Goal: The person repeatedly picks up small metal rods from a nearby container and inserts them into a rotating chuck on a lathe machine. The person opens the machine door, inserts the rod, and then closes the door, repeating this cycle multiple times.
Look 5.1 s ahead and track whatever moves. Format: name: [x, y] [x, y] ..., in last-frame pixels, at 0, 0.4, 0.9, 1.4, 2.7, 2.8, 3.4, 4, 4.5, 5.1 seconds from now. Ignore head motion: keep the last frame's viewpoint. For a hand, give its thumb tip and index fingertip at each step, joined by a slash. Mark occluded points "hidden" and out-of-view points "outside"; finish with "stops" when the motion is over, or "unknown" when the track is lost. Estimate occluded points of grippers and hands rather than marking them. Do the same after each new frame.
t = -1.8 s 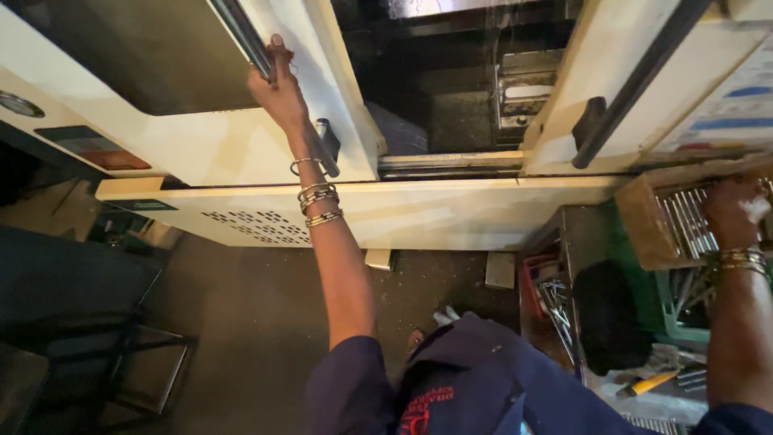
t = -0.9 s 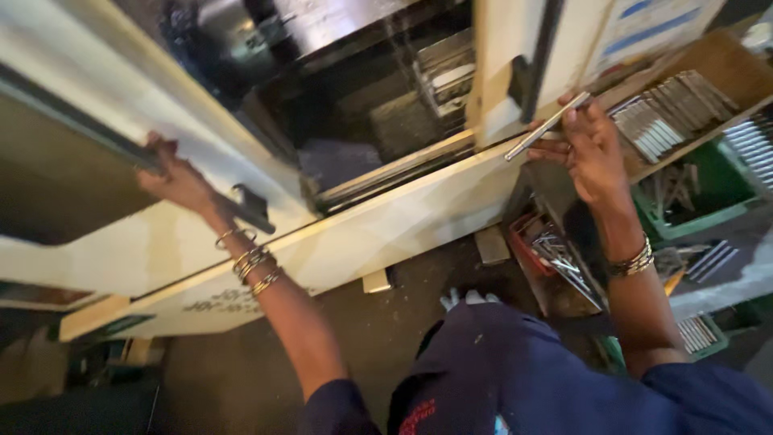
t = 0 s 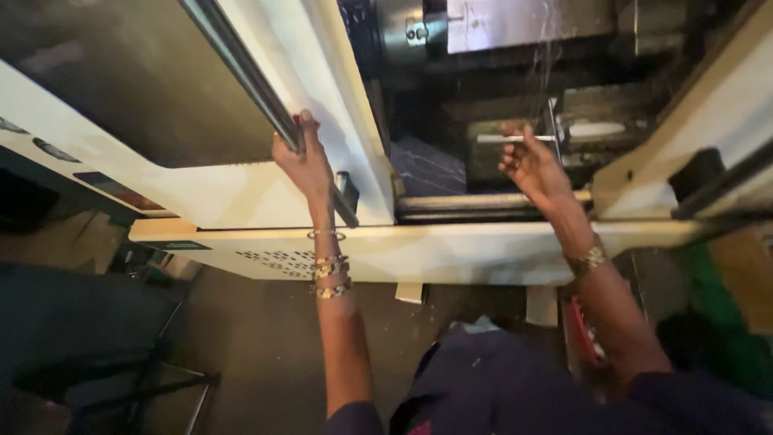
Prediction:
small shiny metal rod: [516, 139] [490, 30] [486, 14] [488, 18] outside [487, 0] [472, 3] [470, 5] [472, 6] [460, 21]
small shiny metal rod: [455, 18] [455, 18] [466, 6] [467, 11] [488, 27] [477, 30] [505, 17] [492, 31] [494, 37] [492, 25]
left hand: [304, 110]/[308, 119] [307, 113]/[310, 126] [311, 118]/[313, 131] [311, 123]/[312, 134] [313, 123]/[313, 134] [313, 123]/[314, 135] [315, 123]/[317, 135] [308, 118]/[312, 133] [308, 119]/[312, 132] [311, 126]/[312, 136]
right hand: [527, 133]/[507, 132] [482, 23]/[475, 27] [471, 7]/[462, 12] [471, 7]/[462, 12] outside/[474, 6] outside/[467, 5] [479, 7]/[482, 6] [474, 33]/[480, 5] [475, 42]/[482, 9] [473, 43]/[485, 16]

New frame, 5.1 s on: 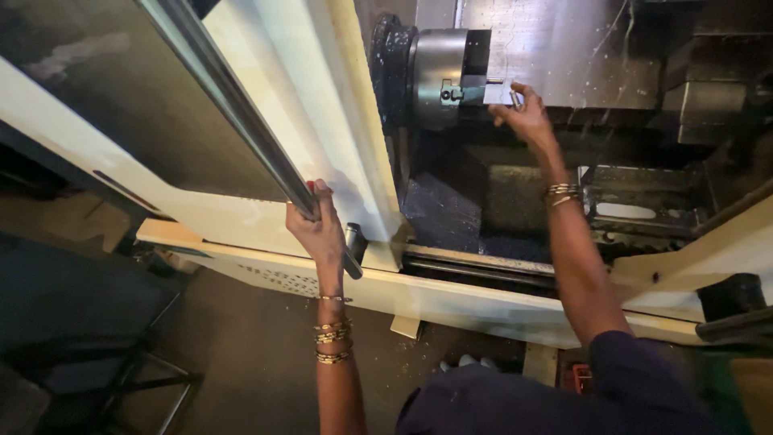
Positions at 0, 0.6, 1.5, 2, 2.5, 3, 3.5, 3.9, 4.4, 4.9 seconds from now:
cream sliding machine door with window and black handle: [223, 145] [235, 138] [279, 184] [299, 189] [399, 182] [476, 180] [512, 191] [526, 206] [541, 221] [549, 248]
small shiny metal rod: [516, 99] [527, 170] outside outside [664, 422] outside [652, 423] outside outside outside
left hand: [320, 183]/[320, 189] [325, 180]/[323, 188] [321, 183]/[332, 202] [356, 193]/[366, 211] [499, 213]/[497, 221] [597, 231]/[584, 236] [646, 245]/[628, 249] [675, 262]/[653, 266] [677, 271]/[663, 273] [683, 285]/[657, 291]
right hand: [495, 110]/[511, 85] [486, 203]/[491, 179] outside outside [653, 426]/[659, 412] outside/[727, 421] [648, 429]/[652, 406] outside outside outside

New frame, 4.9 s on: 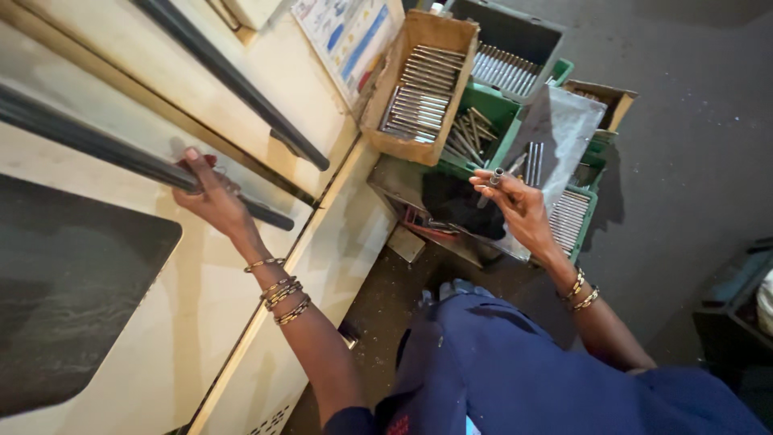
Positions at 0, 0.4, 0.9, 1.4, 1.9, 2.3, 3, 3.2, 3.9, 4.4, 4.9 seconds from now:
cream sliding machine door with window and black handle: [109, 224] [117, 225] [123, 218] [156, 208] [164, 206] [159, 207] [129, 216] [118, 206] [92, 191] [93, 191] [76, 197]
small shiny metal rod: [495, 178] [565, 150] [595, 178] [593, 201] [595, 207] [582, 181] [568, 135] [500, 44] hidden hidden hidden
left hand: [190, 148]/[209, 161] [191, 145]/[212, 163] [191, 142]/[212, 159] [195, 143]/[209, 158] [199, 137]/[212, 154] [197, 135]/[210, 150] [185, 140]/[198, 153] [186, 141]/[199, 153] [183, 132]/[199, 143] [185, 132]/[200, 142] [191, 137]/[203, 147]
right hand: [487, 191]/[480, 172] [571, 178]/[561, 158] [588, 197]/[590, 182] [584, 213]/[589, 195] [587, 215]/[588, 200] [575, 187]/[584, 178] [552, 124]/[564, 116] [507, 68]/[513, 56] [388, 95]/[397, 81] [378, 96]/[375, 91] [392, 96]/[400, 92]

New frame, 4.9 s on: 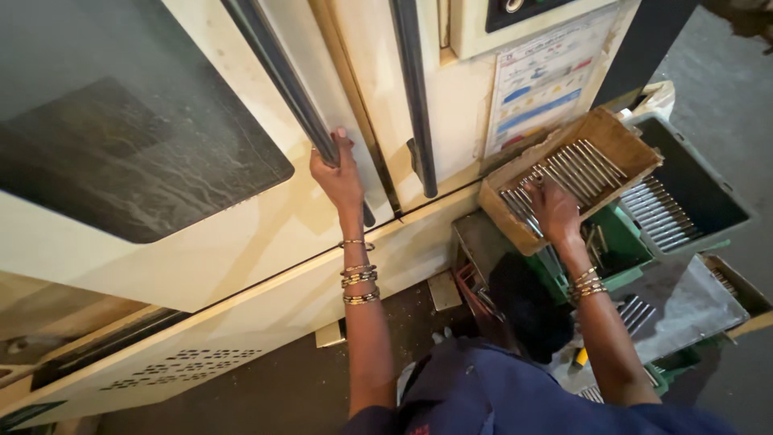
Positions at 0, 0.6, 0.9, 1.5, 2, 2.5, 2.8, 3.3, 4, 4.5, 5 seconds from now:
cream sliding machine door with window and black handle: [230, 133] [223, 133] [217, 132] [211, 131] [193, 138] [110, 183] [46, 215] outside outside stops
small shiny metal rod: hidden hidden hidden hidden hidden hidden hidden [413, 194] [245, 95] [241, 76] [243, 77]
left hand: [342, 134]/[344, 143] [343, 124]/[351, 133] [339, 117]/[350, 131] [343, 123]/[352, 136] [320, 125]/[334, 137] [226, 159]/[242, 168] [155, 184]/[176, 193] [72, 213]/[98, 221] [62, 214]/[78, 224] [52, 218]/[74, 226] [60, 217]/[79, 226]
right hand: [529, 186]/[539, 186] [525, 194]/[537, 190] [526, 194]/[537, 193] [526, 195]/[540, 191] [525, 191]/[539, 187] [521, 187]/[539, 194] [526, 183]/[526, 191] [409, 197]/[409, 193] [235, 85]/[237, 91] [225, 66]/[230, 77] [225, 70]/[229, 77]

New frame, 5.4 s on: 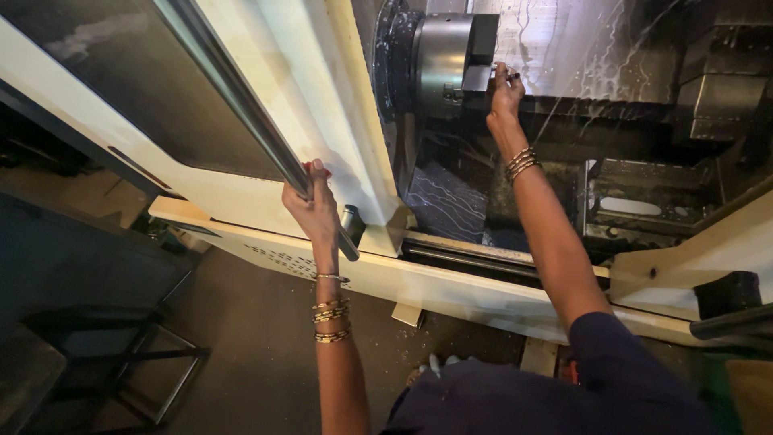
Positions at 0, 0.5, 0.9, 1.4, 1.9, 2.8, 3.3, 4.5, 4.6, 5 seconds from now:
cream sliding machine door with window and black handle: [223, 127] [225, 129] [230, 126] [229, 124] [224, 126] [227, 132] [225, 129] [244, 116] [256, 115] [247, 160]
small shiny metal rod: [499, 66] [523, 70] [514, 94] [508, 90] [538, 85] [526, 95] [521, 111] [515, 160] [511, 194] outside
small shiny metal rod: [512, 77] [552, 85] [522, 72] [513, 65] [498, 69] [499, 70] [500, 71] [486, 80] stops
left hand: [315, 161]/[320, 172] [316, 162]/[322, 173] [318, 162]/[324, 173] [319, 163]/[325, 175] [318, 163]/[325, 175] [313, 161]/[321, 175] [313, 162]/[319, 173] [334, 160]/[337, 165] [337, 162]/[338, 165] [303, 172]/[307, 182]
right hand: [501, 58]/[499, 65] [563, 59]/[549, 55] [546, 61]/[521, 67] [525, 50]/[503, 61] [511, 69]/[522, 65] [505, 95]/[510, 65] [502, 101]/[511, 68] [516, 155]/[520, 140] [494, 204]/[507, 188] [732, 324]/outside

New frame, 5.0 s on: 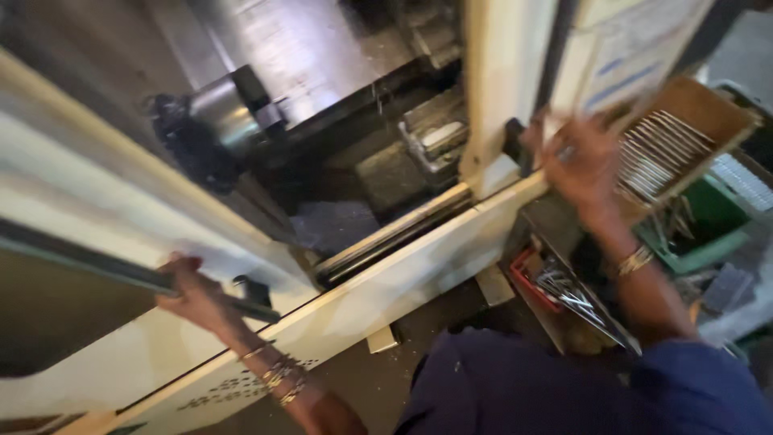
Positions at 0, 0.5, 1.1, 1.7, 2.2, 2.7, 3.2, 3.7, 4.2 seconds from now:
cream sliding machine door with window and black handle: [109, 284] [126, 269] [219, 209] [301, 161] [343, 143] [373, 142] [373, 152] [381, 162] [387, 161]
small shiny metal rod: [564, 151] [669, 40] [607, 164] [565, 246] [674, 257] outside outside outside hidden
left hand: [176, 258]/[188, 265] [176, 238]/[190, 247] [298, 185]/[305, 194] [406, 140]/[407, 151] [450, 123]/[447, 134] [486, 127]/[481, 133] [479, 125]/[467, 129] [477, 124]/[469, 139] [478, 130]/[470, 139]
right hand: [527, 142]/[538, 117] [629, 58]/outside [565, 202]/[576, 169] [561, 255]/[554, 238] [700, 291]/[690, 266] outside [766, 391]/outside outside outside

